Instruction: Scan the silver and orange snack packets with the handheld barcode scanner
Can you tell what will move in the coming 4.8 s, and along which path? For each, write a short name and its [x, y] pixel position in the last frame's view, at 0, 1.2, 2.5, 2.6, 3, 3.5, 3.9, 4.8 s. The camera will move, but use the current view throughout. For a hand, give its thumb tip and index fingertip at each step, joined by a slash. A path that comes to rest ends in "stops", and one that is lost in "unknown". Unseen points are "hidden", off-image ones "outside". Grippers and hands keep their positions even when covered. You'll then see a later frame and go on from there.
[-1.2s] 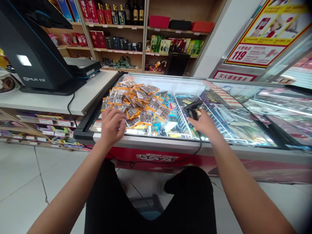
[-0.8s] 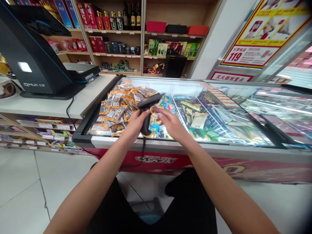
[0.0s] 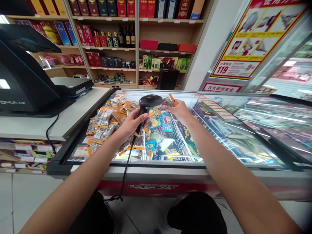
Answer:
black handheld barcode scanner: [145, 109] [132, 111] [144, 123] [144, 122] [133, 112] [133, 111] [141, 117] [141, 117]
silver and orange snack packet: [170, 101] [193, 109] hidden hidden hidden hidden hidden hidden
silver and orange snack packet: hidden [150, 123] [163, 112] [165, 111] [171, 113] [180, 115] hidden hidden
silver and orange snack packet: hidden hidden hidden hidden hidden [143, 126] [161, 118] [175, 113]
left hand: [149, 114]/[145, 117] [134, 109]/[135, 115] [147, 124]/[140, 135] [146, 123]/[140, 132] [135, 109]/[134, 117] [135, 110]/[135, 118] [143, 118]/[140, 125] [143, 118]/[141, 124]
right hand: [161, 107]/[164, 104] [182, 113]/[189, 106] [163, 110]/[165, 109] [165, 108]/[168, 108] [174, 108]/[179, 105] [142, 130]/[146, 128] [164, 110]/[168, 110] [179, 105]/[181, 105]

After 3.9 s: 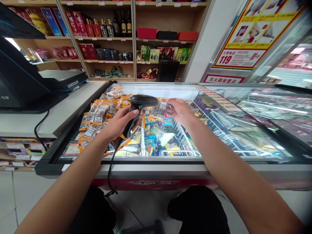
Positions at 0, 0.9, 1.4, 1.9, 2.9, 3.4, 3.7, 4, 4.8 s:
black handheld barcode scanner: [137, 109] [138, 109] [125, 101] [136, 108] [131, 104] [129, 103] [129, 103] [133, 105] [131, 106]
silver and orange snack packet: [160, 110] [176, 105] [174, 112] hidden hidden hidden hidden hidden hidden
silver and orange snack packet: hidden hidden [137, 116] [162, 103] [176, 106] [173, 110] hidden hidden hidden
silver and orange snack packet: hidden hidden hidden [142, 123] [142, 123] [141, 124] [156, 105] [160, 97] [157, 94]
left hand: [140, 111]/[137, 118] [139, 110]/[137, 117] [127, 98]/[129, 106] [139, 110]/[136, 119] [132, 104]/[132, 112] [132, 102]/[131, 110] [131, 103]/[130, 110] [135, 106]/[134, 116] [132, 102]/[134, 111]
right hand: [164, 101]/[168, 101] [180, 96]/[183, 96] [139, 118]/[145, 119] [164, 97]/[166, 98] [184, 95]/[186, 93] [142, 126]/[144, 121] [158, 109]/[162, 108] [166, 106]/[166, 104] [161, 105]/[159, 98]

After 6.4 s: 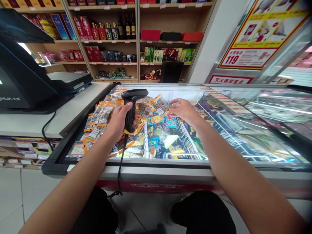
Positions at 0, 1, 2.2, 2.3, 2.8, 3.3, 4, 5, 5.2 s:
black handheld barcode scanner: [132, 105] [138, 108] [129, 103] [130, 103] [140, 111] [144, 117] [129, 104] [130, 103] [132, 104]
silver and orange snack packet: [159, 105] [159, 98] [185, 117] [185, 117] hidden hidden hidden hidden hidden
silver and orange snack packet: hidden hidden [150, 112] [151, 113] [163, 103] [164, 100] [199, 133] stops
silver and orange snack packet: hidden hidden hidden hidden hidden hidden [143, 112] [190, 118] [190, 118]
left hand: [133, 102]/[134, 111] [141, 106]/[139, 115] [131, 100]/[132, 110] [131, 100]/[132, 111] [143, 109]/[140, 120] [148, 115]/[144, 127] [130, 98]/[132, 108] [131, 100]/[132, 109] [133, 100]/[134, 109]
right hand: [166, 111]/[169, 106] [161, 110]/[165, 106] [148, 116]/[150, 107] [152, 114]/[153, 106] [161, 106]/[163, 106] [162, 103]/[164, 104] [149, 112]/[146, 106] unknown

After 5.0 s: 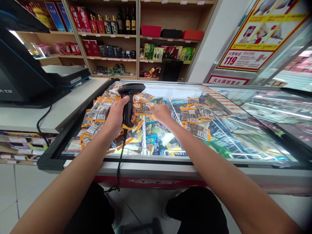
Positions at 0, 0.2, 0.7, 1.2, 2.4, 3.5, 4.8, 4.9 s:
black handheld barcode scanner: [129, 99] [131, 100] [140, 109] [145, 113] [141, 110] [131, 100] [136, 105] [133, 102]
silver and orange snack packet: hidden [146, 110] [162, 96] [162, 95] hidden hidden hidden hidden
left hand: [131, 96]/[131, 105] [133, 96]/[133, 105] [143, 106]/[140, 117] [148, 112]/[144, 123] [144, 111]/[139, 119] [133, 98]/[133, 107] [138, 103]/[136, 112] [135, 100]/[134, 108]

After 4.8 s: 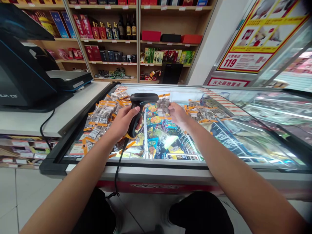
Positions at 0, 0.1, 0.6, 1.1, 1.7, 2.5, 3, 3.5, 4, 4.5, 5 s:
black handheld barcode scanner: [138, 109] [135, 105] [127, 100] [129, 102] [145, 115] [139, 109] [128, 102] [129, 102] [136, 107] [141, 113] [126, 101]
silver and orange snack packet: hidden [169, 100] [175, 112] hidden hidden hidden hidden hidden hidden hidden hidden
silver and orange snack packet: hidden hidden [139, 126] [149, 116] [159, 98] [158, 100] [169, 106] [180, 112] hidden hidden hidden
silver and orange snack packet: hidden hidden hidden hidden hidden [147, 118] [147, 118] [147, 120] [156, 110] [159, 111] [179, 107]
left hand: [141, 107]/[138, 115] [137, 104]/[136, 111] [128, 95]/[131, 107] [130, 98]/[132, 108] [149, 112]/[146, 124] [141, 105]/[143, 114] [127, 96]/[132, 105] [129, 96]/[132, 106] [139, 105]/[138, 113] [144, 111]/[140, 121] [126, 97]/[128, 107]

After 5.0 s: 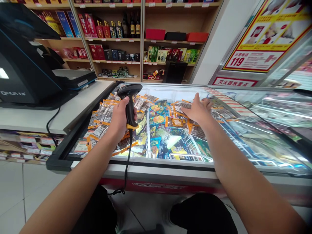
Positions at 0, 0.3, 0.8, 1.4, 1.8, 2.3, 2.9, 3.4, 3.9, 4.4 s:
black handheld barcode scanner: [130, 100] [131, 101] [130, 100] [146, 112] [146, 111] [139, 105] [137, 105] [144, 111] [147, 115] [131, 101]
silver and orange snack packet: hidden [144, 103] [144, 97] [166, 95] [166, 98] [183, 111] [183, 111] hidden hidden hidden
silver and orange snack packet: hidden hidden hidden hidden hidden [148, 106] [149, 114] [166, 99] [167, 100] [178, 108]
left hand: [130, 95]/[132, 106] [131, 95]/[132, 106] [132, 96]/[134, 106] [150, 112]/[145, 121] [149, 111]/[144, 119] [142, 103]/[141, 111] [140, 103]/[139, 112] [147, 110]/[143, 119] [151, 115]/[147, 124] [133, 98]/[133, 107]
right hand: [180, 106]/[195, 91] [151, 106]/[151, 99] [140, 101]/[146, 90] [167, 94]/[170, 93] [168, 96]/[169, 94] [148, 107]/[149, 99] [147, 116]/[152, 112] [161, 96]/[165, 97] [164, 95]/[168, 97] [177, 99]/[187, 88]

